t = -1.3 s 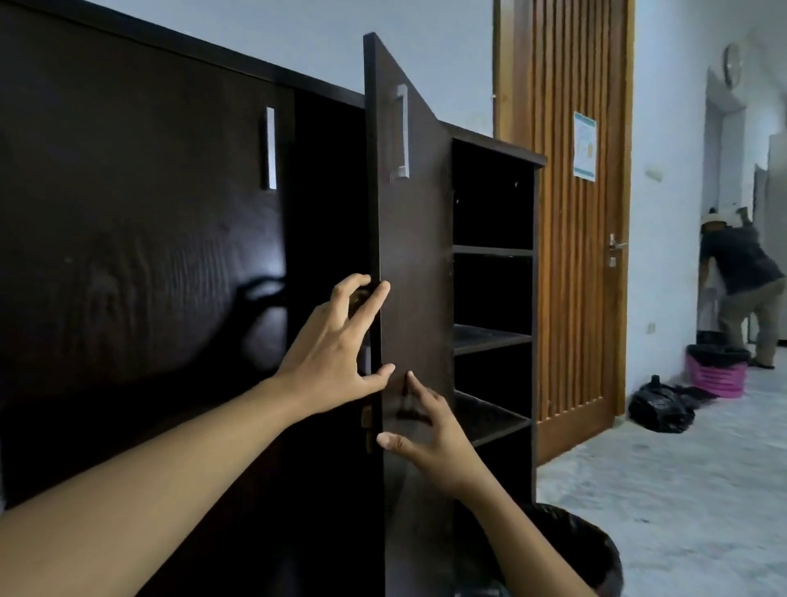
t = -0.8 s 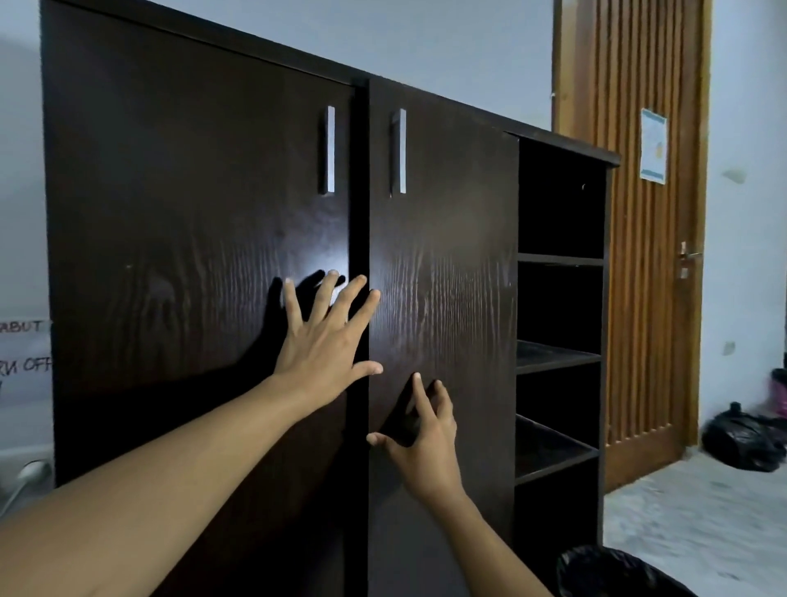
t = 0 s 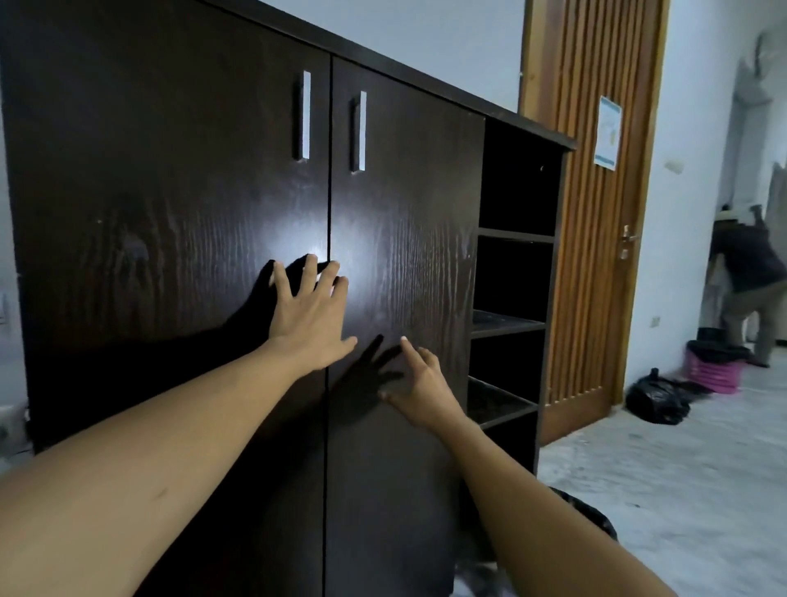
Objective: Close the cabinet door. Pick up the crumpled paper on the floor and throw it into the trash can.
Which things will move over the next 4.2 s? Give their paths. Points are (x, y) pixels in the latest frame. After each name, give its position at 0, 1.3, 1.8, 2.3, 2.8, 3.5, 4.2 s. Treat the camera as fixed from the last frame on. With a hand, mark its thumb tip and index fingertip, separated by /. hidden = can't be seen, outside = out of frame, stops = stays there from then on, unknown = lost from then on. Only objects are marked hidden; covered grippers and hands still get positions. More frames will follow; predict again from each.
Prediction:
handful of crumpled paper: hidden outside outside outside outside outside (519, 523)
handful of crumpled paper: hidden outside outside outside outside outside (578, 510)
left hand: (358, 334)/(342, 276) outside outside outside outside outside (521, 526)/(523, 511)
right hand: (380, 393)/(407, 335) outside outside outside outside outside (573, 516)/(576, 508)

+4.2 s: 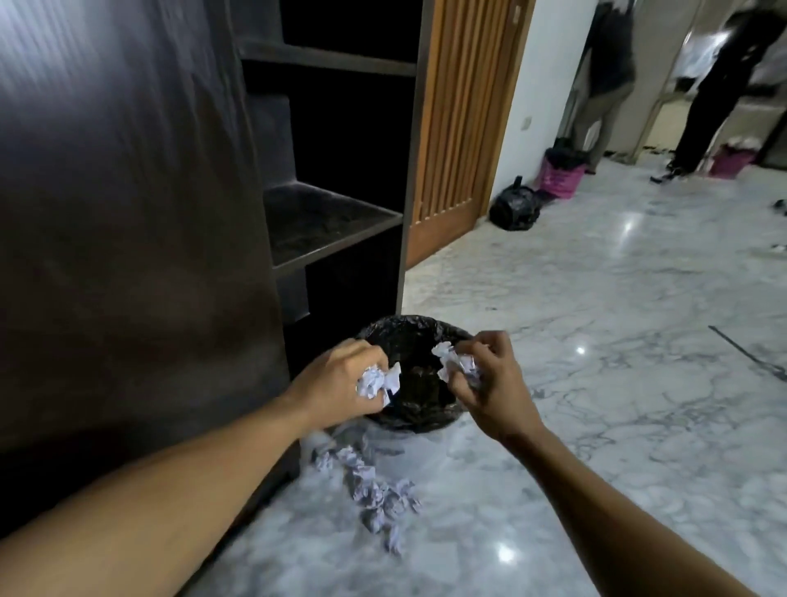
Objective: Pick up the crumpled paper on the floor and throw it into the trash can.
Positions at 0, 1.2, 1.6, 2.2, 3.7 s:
handful of crumpled paper: (378, 382) (416, 402) stops
handful of crumpled paper: (342, 462) (342, 462) (342, 462) (371, 477) (369, 457)
handful of crumpled paper: (387, 506) (387, 506) (387, 506) (390, 514) (494, 463)
left hand: (378, 392)/(380, 372) (387, 349)/(368, 344) (361, 483)/(334, 439) (378, 495)/(376, 474) (373, 468)/(365, 463)
right hand: (448, 367)/(452, 354) (511, 380)/(519, 378) (394, 541)/(427, 482) (369, 530)/(397, 476) (474, 453)/(478, 450)

